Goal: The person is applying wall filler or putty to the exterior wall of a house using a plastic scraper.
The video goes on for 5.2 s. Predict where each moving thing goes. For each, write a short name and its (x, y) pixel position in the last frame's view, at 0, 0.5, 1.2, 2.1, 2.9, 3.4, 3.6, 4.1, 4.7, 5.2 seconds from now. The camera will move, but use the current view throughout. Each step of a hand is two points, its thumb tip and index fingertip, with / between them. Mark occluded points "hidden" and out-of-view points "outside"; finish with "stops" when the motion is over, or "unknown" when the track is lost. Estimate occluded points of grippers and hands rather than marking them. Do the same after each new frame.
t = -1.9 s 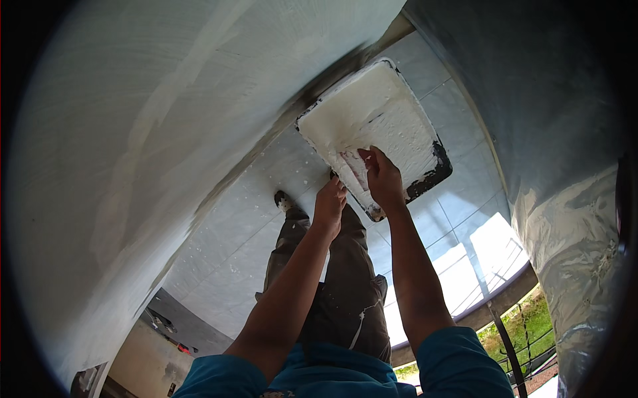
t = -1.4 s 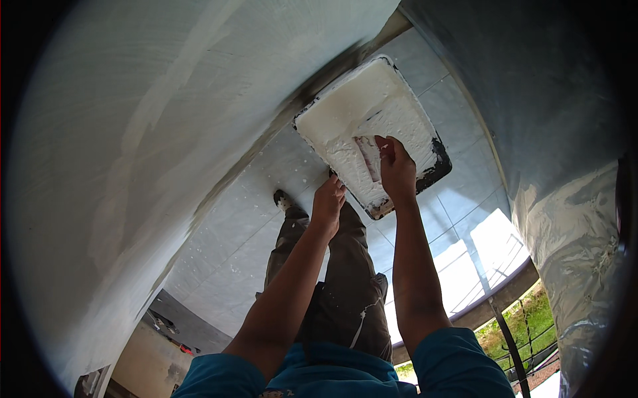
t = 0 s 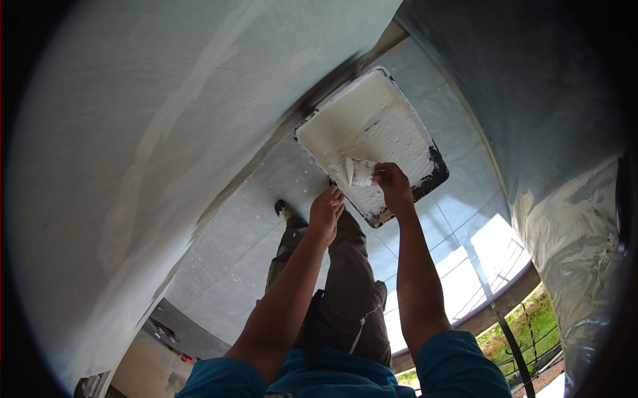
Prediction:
red plastic putty scraper: (363, 172) (365, 172) (420, 165) hidden hidden hidden hidden hidden hidden hidden
left hand: (336, 198)/(334, 186) (333, 192)/(334, 187) (274, 207)/(283, 195) unknown
right hand: (376, 175)/(375, 167) (379, 180)/(379, 170) (432, 174)/(423, 167) unknown

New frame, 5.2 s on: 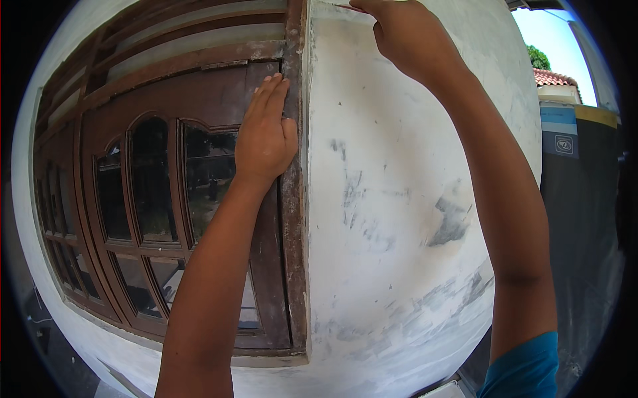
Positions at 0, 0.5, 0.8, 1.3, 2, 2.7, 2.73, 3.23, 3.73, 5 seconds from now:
red plastic putty scraper: (347, 8) (337, 73) (334, 26) (353, 2) (371, 21) (362, 25) (362, 25) (356, 28) (346, 133) (364, 82)
right hand: (382, 34)/(352, 16) (374, 89)/(354, 74) (366, 46)/(339, 30) (374, 10)/outside (396, 44)/(372, 23) (381, 7)/outside (376, 5)/outside (397, 47)/(370, 30) (385, 129)/(362, 119) (394, 125)/(368, 93)

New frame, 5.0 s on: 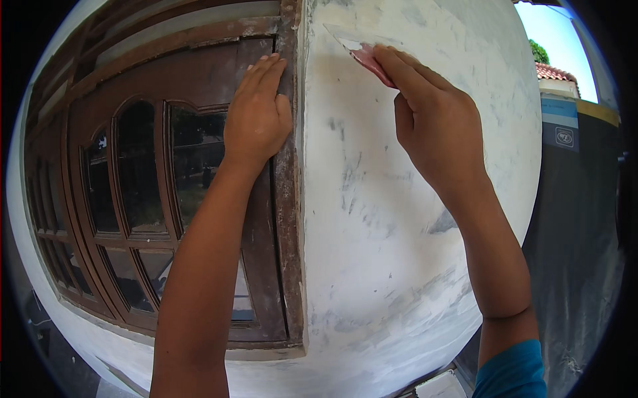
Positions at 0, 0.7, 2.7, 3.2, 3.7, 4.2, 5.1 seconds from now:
red plastic putty scraper: (369, 57) (364, 144) (400, 110) (399, 319) (417, 370) outside outside
right hand: (401, 104)/(373, 67) (369, 172)/(358, 142) (413, 141)/(399, 111) (408, 344)/(405, 326) (424, 378)/(424, 369) outside outside

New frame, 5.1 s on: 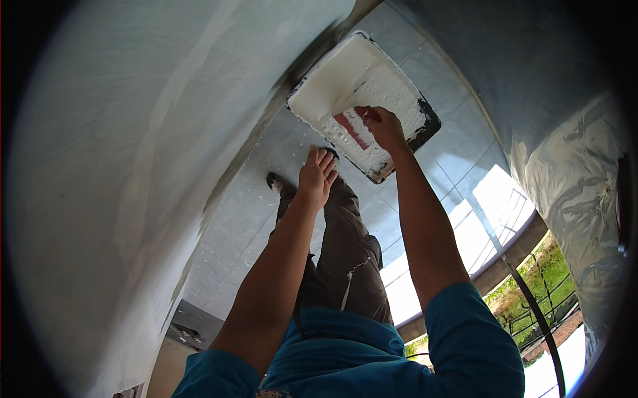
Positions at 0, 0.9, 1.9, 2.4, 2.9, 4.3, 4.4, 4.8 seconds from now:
red plastic putty scraper: (356, 126) (347, 130) (357, 131) (362, 133) (368, 132) hidden hidden hidden
left hand: (309, 146)/(325, 150) (306, 140)/(328, 144) (293, 155)/(315, 156) unknown
right hand: (366, 120)/(368, 113) (355, 123)/(356, 115) (370, 134)/(370, 128) (373, 140)/(374, 134) (383, 140)/(382, 133) unknown

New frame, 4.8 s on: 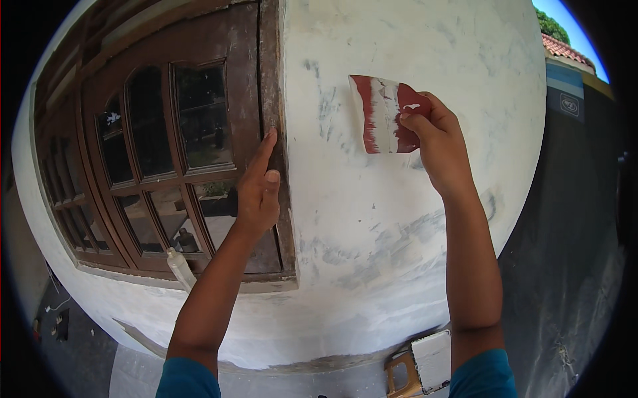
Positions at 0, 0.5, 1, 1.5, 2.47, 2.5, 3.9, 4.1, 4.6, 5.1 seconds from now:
red plastic putty scraper: (387, 114) (349, 120) (364, 93) (348, 171) (332, 168) (332, 181) (334, 190) (346, 198) (337, 178) (332, 135)
left hand: (272, 169)/(272, 136) (286, 188)/(275, 139) (279, 191)/(271, 143) (281, 190)/(273, 145) (280, 189)/(272, 144) (280, 188)/(273, 144) (278, 194)/(272, 148) (281, 192)/(274, 148) (286, 189)/(279, 147) (287, 191)/(281, 147)
right hand: (409, 115)/(401, 104) (347, 154)/(340, 124) (376, 130)/(370, 96) (359, 197)/(353, 167) (336, 193)/(327, 165) (338, 203)/(328, 176) (335, 226)/(326, 198) (360, 226)/(351, 200) (340, 210)/(330, 184) (341, 166)/(333, 136)

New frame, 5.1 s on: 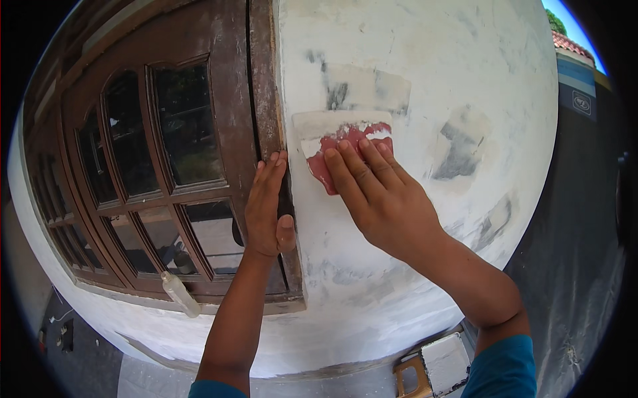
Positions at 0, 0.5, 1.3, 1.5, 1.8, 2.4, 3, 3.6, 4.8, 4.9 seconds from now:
red plastic putty scraper: (343, 144) (345, 126) (350, 250) (394, 127) (346, 271) (418, 375) (439, 386) (437, 376) stops
right hand: (355, 182)/(345, 146) (364, 166)/(350, 134) (367, 268)/(356, 248) (405, 178)/(397, 143) (352, 300)/(343, 281) (423, 383)/(424, 373) (445, 388)/(446, 386) (443, 373)/(444, 374) stops

